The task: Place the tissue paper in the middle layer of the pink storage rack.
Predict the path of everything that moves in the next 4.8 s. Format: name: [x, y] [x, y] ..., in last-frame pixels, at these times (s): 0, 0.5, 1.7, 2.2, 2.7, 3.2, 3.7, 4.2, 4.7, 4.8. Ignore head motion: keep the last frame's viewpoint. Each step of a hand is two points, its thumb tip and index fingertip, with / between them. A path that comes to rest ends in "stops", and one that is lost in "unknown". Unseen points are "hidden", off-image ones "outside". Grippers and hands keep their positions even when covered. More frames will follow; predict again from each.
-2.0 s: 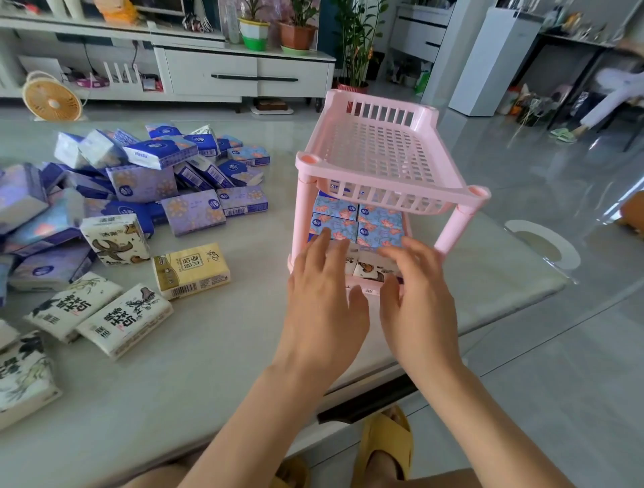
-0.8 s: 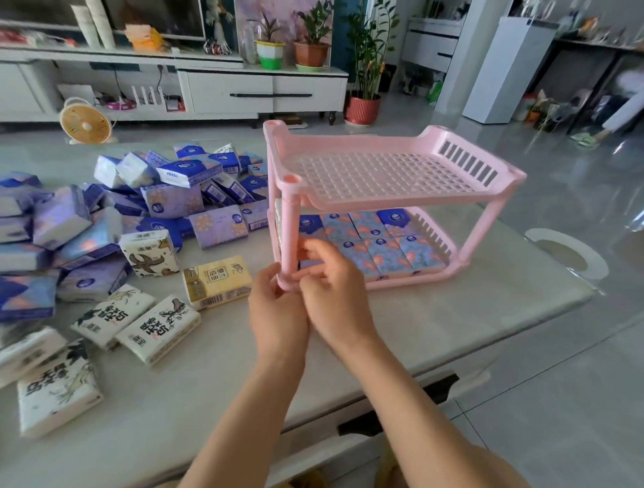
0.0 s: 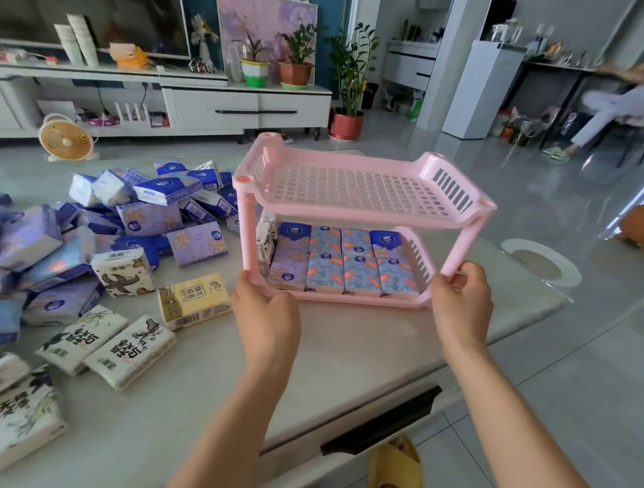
white tissue pack with black lettering: [131, 351] [131, 351] [247, 303] [404, 241] [406, 229] stops
white tissue pack with black lettering: [82, 338] [82, 338] [145, 295] [350, 277] [376, 291] [359, 274] [375, 280] [424, 236] [418, 239] [420, 241]
left hand: [268, 293]/[267, 279] [181, 319]/[165, 280] [163, 268]/[142, 284] [355, 273]/[353, 271] [381, 288]/[375, 286] [362, 273]/[364, 256] [367, 291]/[387, 273] [364, 328]/[351, 304] [364, 327]/[352, 300] [364, 326]/[352, 298]
right hand: [441, 273]/[446, 264] [222, 304]/[201, 295] [224, 325]/[229, 285] [414, 247]/[419, 224] [422, 237]/[423, 225] [400, 258]/[398, 223] [368, 292]/[369, 273] [422, 255]/[431, 245] [431, 273]/[426, 263] [440, 261]/[437, 251]

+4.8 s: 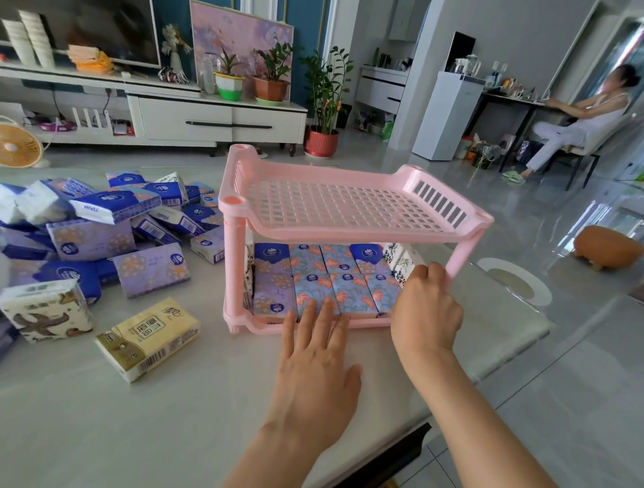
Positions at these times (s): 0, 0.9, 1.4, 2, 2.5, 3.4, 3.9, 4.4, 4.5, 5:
white tissue pack with black lettering: [408, 265] [410, 281] stops
purple floral tissue pack: [151, 269] [151, 269] [148, 284] [143, 313] [295, 262] [264, 285] stops
light blue tissue pack with navy top: outside outside outside outside [252, 358] [320, 312] [329, 278] [315, 284] [311, 283] [304, 283]
left hand: [351, 366]/[335, 331] [47, 341]/[46, 294] outside [75, 325]/outside [230, 366]/[260, 316] [315, 310]/[296, 291] [314, 388]/[316, 351] [299, 350]/[305, 342] [302, 336]/[294, 320] [302, 320]/[272, 288]
right hand: [430, 288]/[426, 276] [133, 278]/[121, 253] [130, 294]/[144, 249] [82, 373]/[124, 259] [274, 283]/[287, 247] [315, 313]/[308, 310] [335, 276]/[332, 267] [320, 267]/[320, 275] [320, 274]/[330, 271] [309, 285]/[298, 259]

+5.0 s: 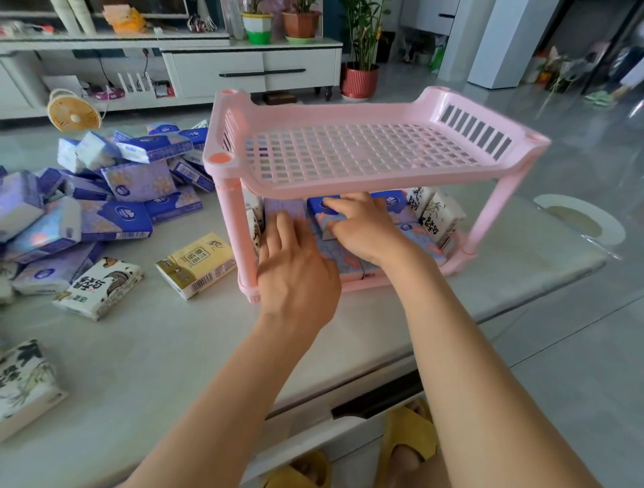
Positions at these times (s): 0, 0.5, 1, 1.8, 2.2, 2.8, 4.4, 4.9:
light blue tissue pack with navy top: [43, 230] [43, 230] [43, 230] [43, 230] [30, 233] outside [338, 258] [348, 222]
purple tissue pack with navy top: [17, 202] [17, 202] [17, 202] [17, 202] [51, 224] [119, 268] [351, 205] [357, 206]
left hand: [322, 246]/[295, 219] [310, 253]/[297, 214] [310, 250]/[299, 211] [83, 260]/[98, 220] [108, 234]/[44, 163] [39, 251]/[70, 237] [346, 259]/[349, 250] [363, 227]/[370, 235]
right hand: [332, 216]/[321, 193] [319, 206]/[313, 194] [319, 205]/[313, 193] [151, 293]/[126, 323] [126, 268]/[111, 277] [114, 236]/[106, 245] [369, 190]/[370, 202] [369, 220]/[356, 236]

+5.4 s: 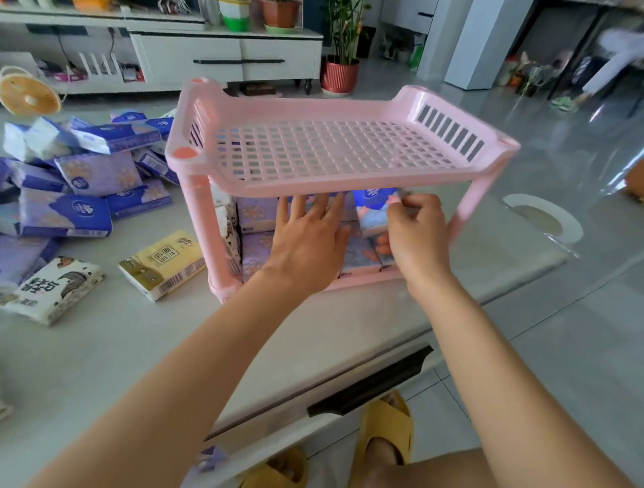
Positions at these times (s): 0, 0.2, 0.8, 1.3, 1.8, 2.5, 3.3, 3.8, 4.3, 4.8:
light blue tissue pack with navy top: [377, 210] [377, 205] [362, 201] [371, 206] [368, 207] [378, 203] stops
purple floral tissue pack: [18, 260] [18, 260] [18, 260] [18, 260] [18, 260] [18, 260] [18, 260] [21, 249] [24, 235] [274, 286]
left hand: [350, 225]/[339, 193] [350, 231]/[333, 203] [345, 237]/[333, 194] [342, 232]/[327, 191] [337, 236]/[331, 191] [326, 231]/[306, 204] [284, 268]/[299, 270] [44, 226]/[5, 191] [49, 257]/outside [90, 224]/[66, 167]
right hand: [392, 190]/[391, 198] [389, 189]/[391, 190] [368, 208]/[361, 194] [383, 224]/[372, 194] [373, 228]/[367, 200] [354, 227]/[337, 195] [292, 243]/[267, 235] [134, 272]/[102, 280] [102, 273]/[97, 276] [275, 263]/[260, 265]

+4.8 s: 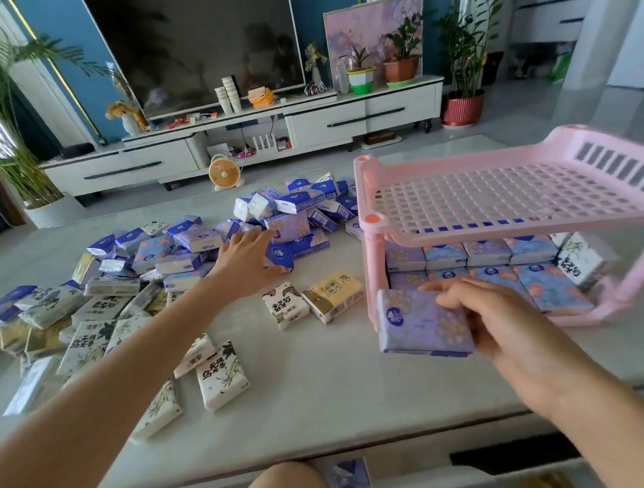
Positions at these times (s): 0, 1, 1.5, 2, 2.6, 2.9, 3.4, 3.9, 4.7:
purple floral tissue pack: [425, 322] [417, 277] [416, 278] [411, 283] stops
purple tissue pack with navy top: [277, 258] [461, 319] [485, 283] [458, 289] [456, 284] stops
purple floral tissue pack: [288, 226] [288, 226] [288, 226] [288, 226] [288, 226] [288, 226] [288, 226] [296, 228] [296, 383]
left hand: [285, 265]/[272, 227] [494, 340]/[453, 295] [487, 331]/[435, 292] [455, 383]/[415, 313] [456, 366]/[414, 294] [457, 354]/[440, 309] [268, 255]/[260, 223] [306, 230]/[292, 179] [302, 413]/[329, 378]
right hand: [430, 302]/[419, 303] [463, 253]/[450, 278] [495, 275]/[500, 253] [469, 301]/[459, 270] [465, 293]/[459, 262] [454, 295]/[447, 299] [328, 312]/[324, 320] [321, 313]/[313, 321] [349, 324]/[331, 299]

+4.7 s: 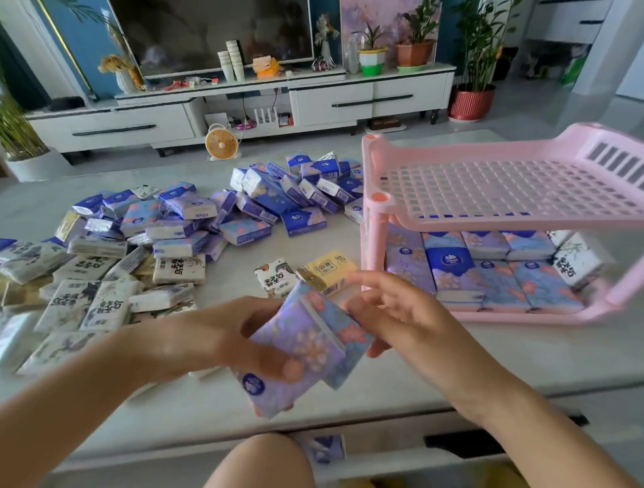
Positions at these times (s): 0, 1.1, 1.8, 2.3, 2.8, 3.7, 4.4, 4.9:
purple floral tissue pack: [287, 357] [480, 328] [573, 284] [556, 280] [557, 277] hidden [514, 259] [514, 259]
light blue floral tissue pack: [337, 337] [500, 273] stops
left hand: [293, 387]/[322, 355] [476, 328]/[454, 297] [512, 323]/[503, 296] [501, 340]/[497, 297] [493, 324]/[485, 282] [467, 261]/[444, 230] [454, 258]/[451, 249] [253, 272]/[270, 255]
right hand: [348, 302]/[329, 276] [526, 261]/[523, 273] [597, 282]/[610, 282] [580, 306]/[569, 283] [579, 302]/[564, 281] [492, 244]/[484, 223] [512, 239]/[495, 229] [329, 289]/[314, 296]

